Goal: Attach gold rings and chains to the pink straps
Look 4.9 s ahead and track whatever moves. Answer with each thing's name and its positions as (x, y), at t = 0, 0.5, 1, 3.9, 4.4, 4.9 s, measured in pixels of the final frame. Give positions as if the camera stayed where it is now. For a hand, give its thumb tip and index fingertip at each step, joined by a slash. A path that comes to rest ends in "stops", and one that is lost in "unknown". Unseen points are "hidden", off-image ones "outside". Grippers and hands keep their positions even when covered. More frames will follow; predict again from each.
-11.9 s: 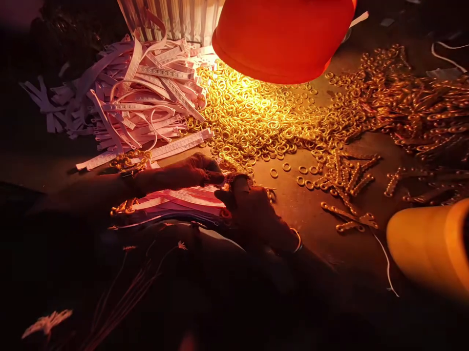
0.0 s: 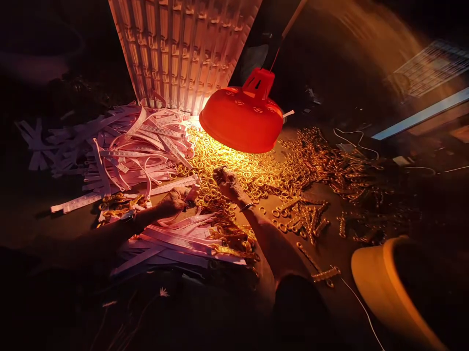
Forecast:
pink strap: (188, 197) hidden hidden (198, 188) (198, 189) (195, 196)
gold ring: hidden (212, 153) (216, 175) hidden hidden hidden
right hand: (214, 175)/(214, 178) (214, 157)/(210, 155) (215, 169)/(216, 177) (208, 182)/(206, 188) (205, 184)/(208, 189) (194, 209)/(201, 201)

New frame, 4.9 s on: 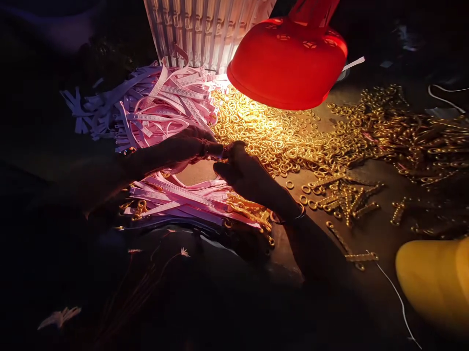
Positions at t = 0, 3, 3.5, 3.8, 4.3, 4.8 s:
gold chain piece: (361, 257) (228, 160) hidden hidden hidden hidden
pink strap: hidden (217, 165) (214, 160) (207, 159) (216, 155) (218, 160)
gold ring: hidden hidden hidden (245, 121) (239, 153) (230, 162)
left hand: (223, 151)/(212, 156) (220, 177)/(219, 175) (221, 162)/(224, 158) (220, 158)/(224, 155) (228, 158)/(223, 163) (230, 159)/(226, 162)
right hand: (214, 166)/(222, 161) (223, 166)/(223, 162) (243, 128)/(240, 127) (243, 127)/(245, 127) (236, 149)/(240, 157) (227, 162)/(232, 169)

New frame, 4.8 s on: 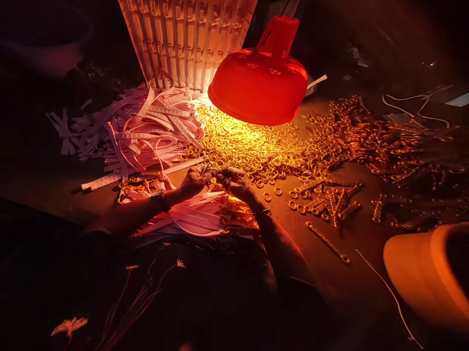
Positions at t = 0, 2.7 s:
pink strap: (207, 175) (213, 211)
left hand: (218, 173)/(214, 176) (219, 219)/(213, 220)

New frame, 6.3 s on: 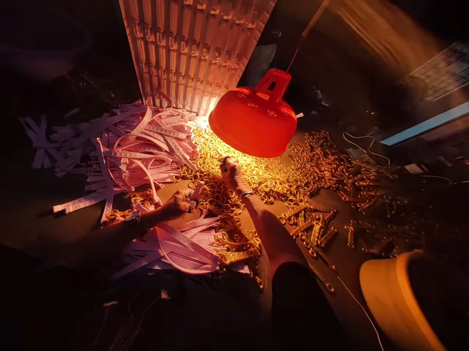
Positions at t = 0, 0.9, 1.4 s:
pink strap: hidden (191, 191) (212, 207)
gold ring: (224, 161) (221, 181) (215, 206)
right hand: (221, 165)/(220, 166) (220, 179)/(218, 181) (214, 212)/(213, 210)

